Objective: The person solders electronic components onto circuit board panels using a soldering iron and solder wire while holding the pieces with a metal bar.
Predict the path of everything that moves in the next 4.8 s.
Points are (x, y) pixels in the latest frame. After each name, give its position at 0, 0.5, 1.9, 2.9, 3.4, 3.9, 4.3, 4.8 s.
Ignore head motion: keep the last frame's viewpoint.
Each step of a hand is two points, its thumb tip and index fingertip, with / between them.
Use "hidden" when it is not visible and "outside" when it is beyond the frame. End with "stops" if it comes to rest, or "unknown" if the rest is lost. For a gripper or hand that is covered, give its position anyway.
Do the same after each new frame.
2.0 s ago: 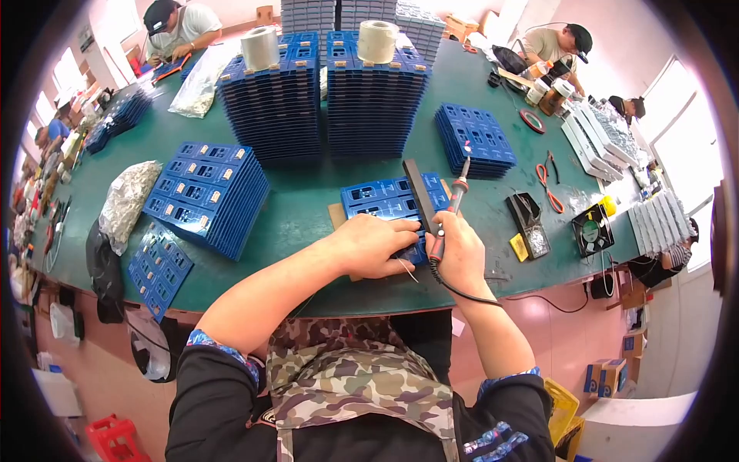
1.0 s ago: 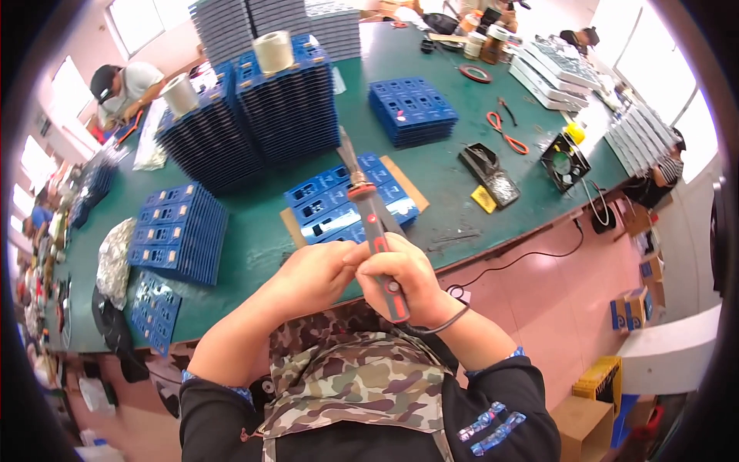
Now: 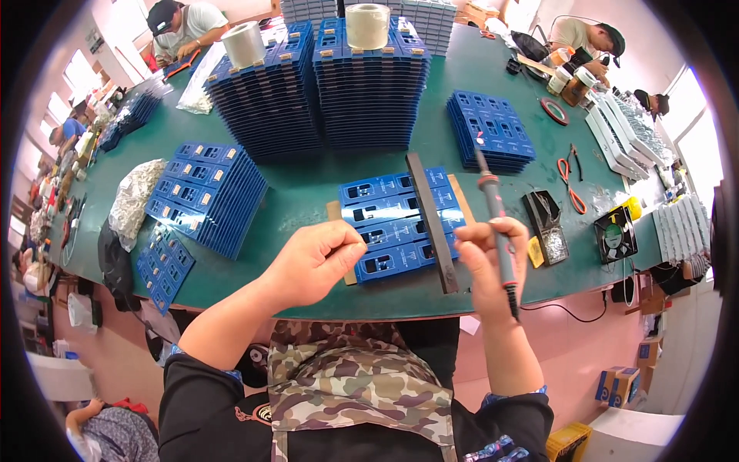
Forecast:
grey and red soldering iron: (497, 217) (489, 198) (453, 209) (478, 214) (465, 230) (468, 230) (462, 233) (462, 241)
thin solder wire: (375, 245) (377, 211) (386, 185) (392, 217) (428, 257) (381, 198) (386, 200) (393, 206)
left hand: (360, 254)/(356, 256) (365, 221)/(364, 218) (371, 188)/(370, 188) (378, 222)/(380, 217) (403, 267)/(402, 260) (358, 205)/(361, 200) (364, 209)/(367, 206) (372, 215)/(373, 213)
right hand: (462, 250)/(492, 222) (484, 226)/(487, 189) (459, 221)/(461, 208) (482, 238)/(486, 218) (457, 254)/(469, 230) (476, 241)/(475, 224) (473, 244)/(470, 230) (470, 253)/(470, 238)

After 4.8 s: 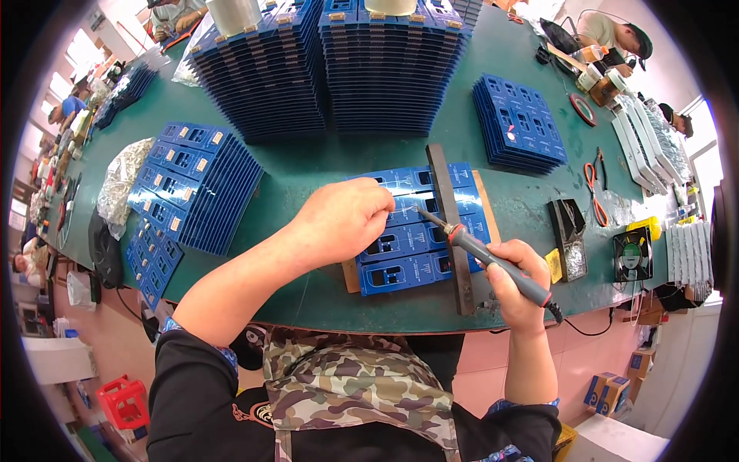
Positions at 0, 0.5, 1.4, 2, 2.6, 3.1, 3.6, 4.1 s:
grey and red soldering iron: (482, 254) (483, 245) (480, 259) (494, 281) (485, 280) (485, 287) (485, 291) (476, 308)
thin solder wire: (406, 204) (405, 201) (408, 211) (413, 230) (416, 231) (419, 235) (420, 241) (457, 343)
left hand: (381, 215)/(383, 211) (381, 213)/(382, 210) (388, 224)/(389, 220) (388, 238)/(391, 232) (395, 237)/(397, 232) (400, 241)/(403, 237) (400, 253)/(400, 247) (443, 354)/(445, 346)
right hand: (489, 269)/(491, 252) (495, 259)/(492, 244) (488, 275)/(489, 258) (503, 297)/(509, 282) (493, 297)/(499, 282) (493, 304)/(499, 290) (495, 310)/(501, 296) (456, 342)/(486, 319)

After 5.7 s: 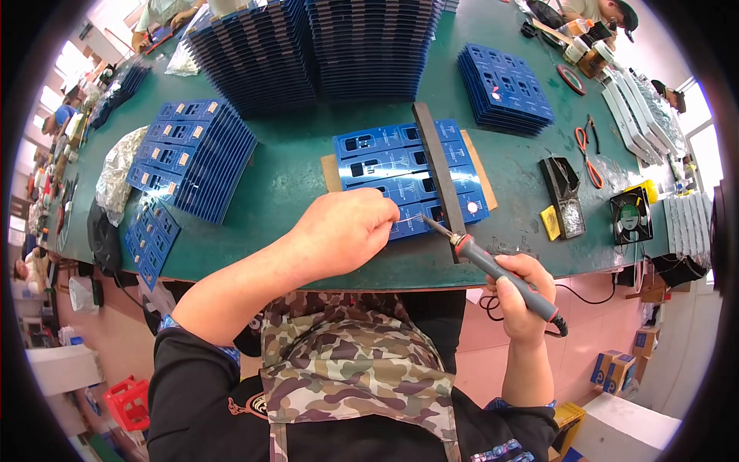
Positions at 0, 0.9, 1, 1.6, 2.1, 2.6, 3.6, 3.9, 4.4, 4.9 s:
grey and red soldering iron: (488, 266) (500, 277) (507, 275) (525, 257) (556, 226) (539, 181) (510, 163) (512, 165) (514, 171) (527, 185)
thin solder wire: (410, 217) (402, 238) (403, 246) (476, 298) (456, 199) (430, 117) (442, 127) (445, 130) (449, 134) (450, 142)
left hand: (385, 226)/(390, 220) (380, 246)/(387, 239) (380, 254)/(388, 247) (451, 311)/(457, 301) (448, 229)/(447, 226) (409, 115)/(408, 113) (422, 122)/(417, 126) (426, 129)/(422, 130) (428, 135)/(425, 137) (432, 143)/(427, 143)
right hand: (498, 283)/(498, 264) (506, 298)/(512, 273) (517, 302)/(523, 273) (498, 292)/(529, 272) (541, 252)/(562, 235) (547, 194)/(546, 177) (514, 172)/(512, 159) (515, 174)/(512, 162) (516, 178)/(515, 166) (532, 194)/(534, 183)

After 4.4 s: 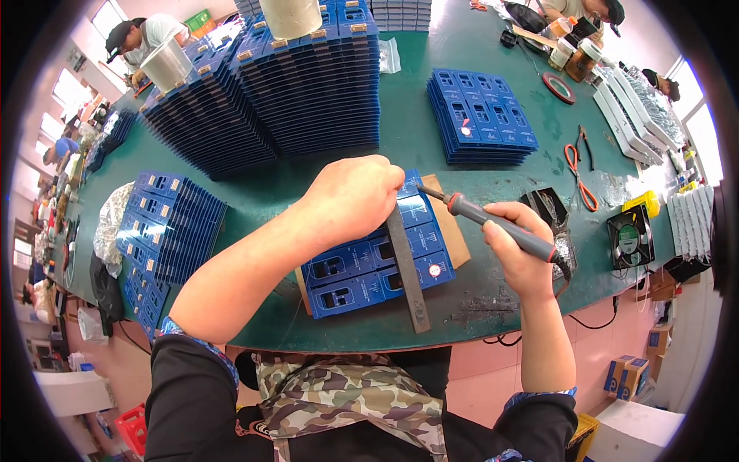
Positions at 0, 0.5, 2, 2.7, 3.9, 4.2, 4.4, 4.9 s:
grey and red soldering iron: (485, 219) (501, 234) (509, 252) (503, 270) (535, 294) (498, 314) (474, 325) (485, 266)
thin solder wire: (411, 185) (412, 195) (420, 210) (433, 227) (422, 271) (450, 365) (433, 373) (367, 321)
left hand: (388, 191)/(386, 191) (391, 200)/(388, 198) (398, 222)/(394, 219) (414, 231)/(409, 228) (404, 281)/(407, 272) (429, 374)/(431, 365) (421, 385)/(419, 376) (357, 320)/(346, 307)
right hand: (487, 229)/(487, 213) (506, 244)/(510, 230) (515, 265)/(517, 251) (507, 281)/(511, 266) (547, 315)/(554, 291) (473, 374)/(509, 325) (440, 371)/(476, 343) (441, 284)/(467, 265)

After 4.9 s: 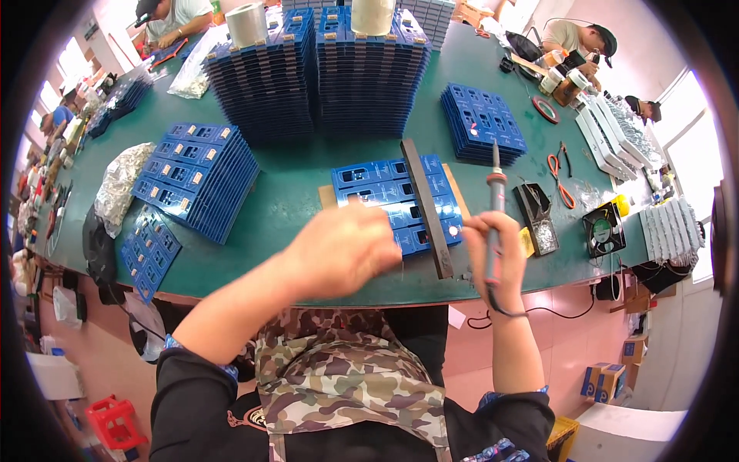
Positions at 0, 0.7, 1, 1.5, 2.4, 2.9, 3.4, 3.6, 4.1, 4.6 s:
grey and red soldering iron: (495, 219) (444, 205) (442, 204) (504, 227) (483, 224) (483, 223) (482, 228) (501, 228) (522, 242) (546, 229)
thin solder wire: (402, 266) (322, 279) (322, 281) (321, 280) (313, 136) (328, 155) (329, 155) (319, 141) (353, 157) (376, 134)
dark flat metal bar: (427, 208) (419, 191) (419, 190) (483, 201) (497, 214) stops
blue circuit board panel: (397, 207) (397, 207) (397, 207) (397, 207) (397, 207) (394, 210) (394, 210) (397, 204) (413, 276) (441, 248)
left hand: (397, 261)/(381, 257) (401, 247)/(408, 226) (401, 246)/(404, 227) (402, 245)/(401, 226) (325, 159)/(325, 160) (323, 173)/(321, 169) (325, 172)/(322, 168) (321, 169)/(321, 158) (362, 205)/(373, 183) (386, 173)/(392, 156)
right hand: (461, 236)/(482, 218) (425, 228)/(435, 204) (424, 228)/(433, 204) (484, 239)/(496, 225) (462, 246)/(475, 223) (462, 244)/(474, 222) (460, 243)/(474, 222) (470, 243)/(491, 221) (501, 255)/(516, 231) (529, 246)/(548, 220)

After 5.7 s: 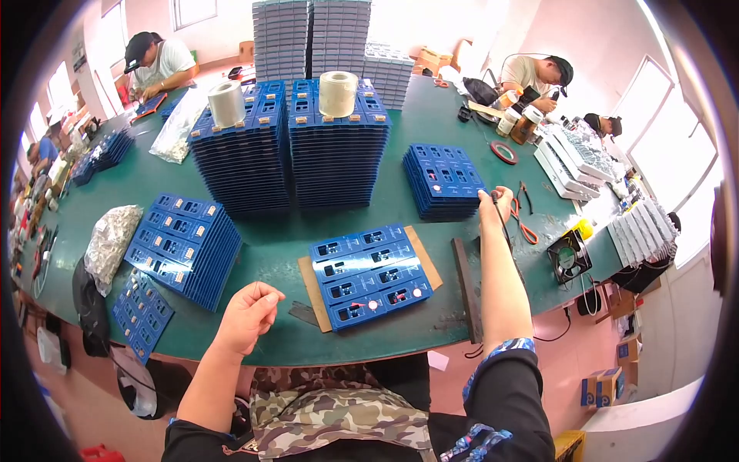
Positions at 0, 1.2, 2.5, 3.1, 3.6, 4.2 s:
grey and red soldering iron: (495, 199) (485, 289) (410, 265) (409, 282) (433, 284) (422, 249)
thin solder wire: hidden hidden (321, 313) (378, 313) (370, 315) (344, 235)
dark flat metal bar: (468, 289) (468, 287) (388, 256) (392, 265) stops
left hand: (273, 295)/(278, 300) (358, 325)/(365, 289) (330, 333)/(326, 293) (375, 326)/(360, 320) (357, 318)/(352, 317) (329, 241)/(328, 239)
right hand: (481, 191)/(496, 187) (468, 304)/(479, 289) (400, 280)/(404, 265) (380, 324)/(402, 295) (413, 306)/(430, 291) (425, 254)/(429, 244)

